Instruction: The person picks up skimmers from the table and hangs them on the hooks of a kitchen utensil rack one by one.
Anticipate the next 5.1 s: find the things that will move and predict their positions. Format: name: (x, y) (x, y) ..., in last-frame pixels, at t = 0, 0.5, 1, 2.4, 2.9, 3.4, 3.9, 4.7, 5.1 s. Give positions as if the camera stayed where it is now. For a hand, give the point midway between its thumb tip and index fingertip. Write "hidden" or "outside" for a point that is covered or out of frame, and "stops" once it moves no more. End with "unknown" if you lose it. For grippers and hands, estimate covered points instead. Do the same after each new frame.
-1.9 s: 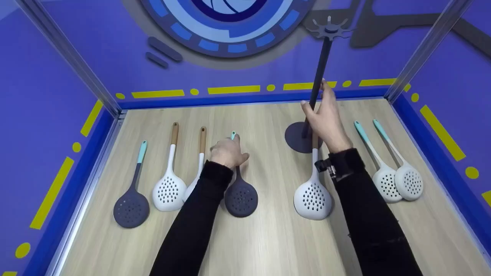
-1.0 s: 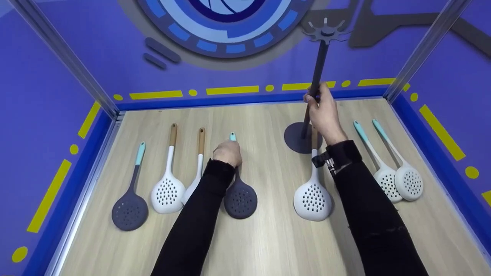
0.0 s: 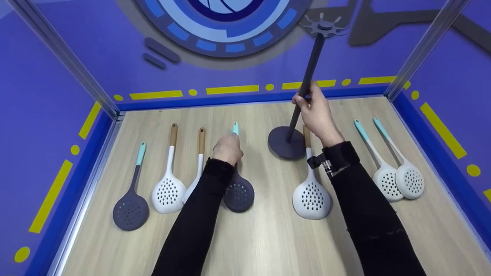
dark gray utensil rack: (306, 84) (294, 88) (287, 90) stops
dark skimmer with teal handle: (236, 168) (235, 153) (234, 140) (233, 111) (236, 104) (239, 97) (242, 90) (248, 84) (250, 82)
left hand: (241, 153) (239, 138) (240, 123) (239, 96) (241, 90) (245, 84) (245, 78) (252, 73) (255, 70)
right hand: (300, 97) (290, 101) (282, 106) stops

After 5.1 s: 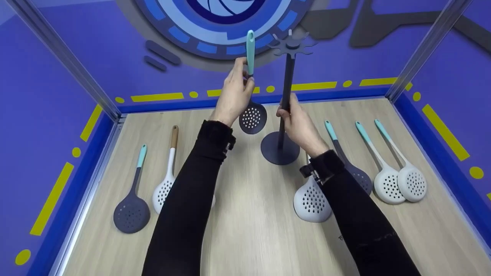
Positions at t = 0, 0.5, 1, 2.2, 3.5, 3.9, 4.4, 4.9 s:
dark skimmer with teal handle: (251, 84) (255, 80) (258, 78) (259, 80) (265, 86) (264, 85) (267, 86) (268, 87)
left hand: (256, 72) (260, 68) (265, 66) (267, 69) (270, 76) stops

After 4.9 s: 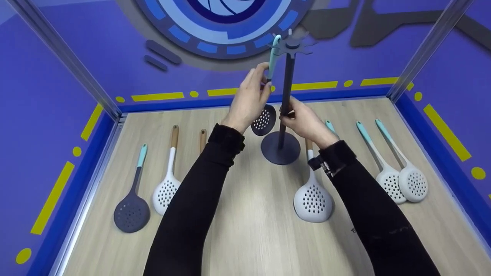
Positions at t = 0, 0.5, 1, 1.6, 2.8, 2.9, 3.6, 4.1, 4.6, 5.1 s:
left hand: (274, 77) (276, 78) (277, 85) (272, 95) (246, 114) (244, 115) (230, 123) (220, 129) (211, 135) (208, 141)

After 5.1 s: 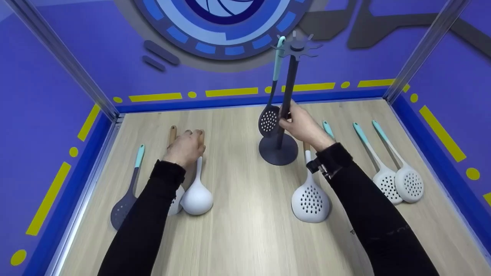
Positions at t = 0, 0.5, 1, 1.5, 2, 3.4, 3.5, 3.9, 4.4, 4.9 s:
white ladle with wooden handle: (199, 172) (199, 172) (199, 171) (199, 171) (198, 171) (203, 165) (204, 164) (206, 159) (208, 152) (212, 146)
left hand: (206, 142) (203, 155) (203, 161) (203, 162) (204, 164) (210, 154) (211, 153) (214, 148) (217, 141) (221, 136)

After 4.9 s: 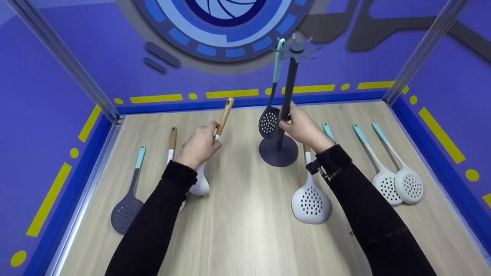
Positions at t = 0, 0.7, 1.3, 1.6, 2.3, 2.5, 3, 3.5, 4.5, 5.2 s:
white ladle with wooden handle: (212, 147) (217, 138) (221, 132) (224, 128) (230, 118) (232, 115) (236, 108) (239, 102) (245, 97) (248, 98)
left hand: (221, 137) (225, 129) (231, 123) (233, 120) (239, 109) (241, 106) (243, 102) (245, 97) (251, 91) (254, 92)

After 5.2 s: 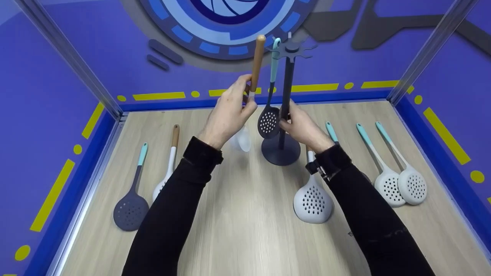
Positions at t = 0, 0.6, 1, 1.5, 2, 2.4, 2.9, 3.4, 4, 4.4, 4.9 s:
white ladle with wooden handle: (251, 97) (253, 96) (255, 97) (257, 98) (257, 99) (258, 100) (260, 100) (263, 100) (264, 99) (265, 98) (269, 94)
left hand: (256, 90) (258, 90) (260, 91) (262, 93) (262, 94) (262, 94) (264, 95) (267, 96) (264, 99) (260, 102) (255, 106)

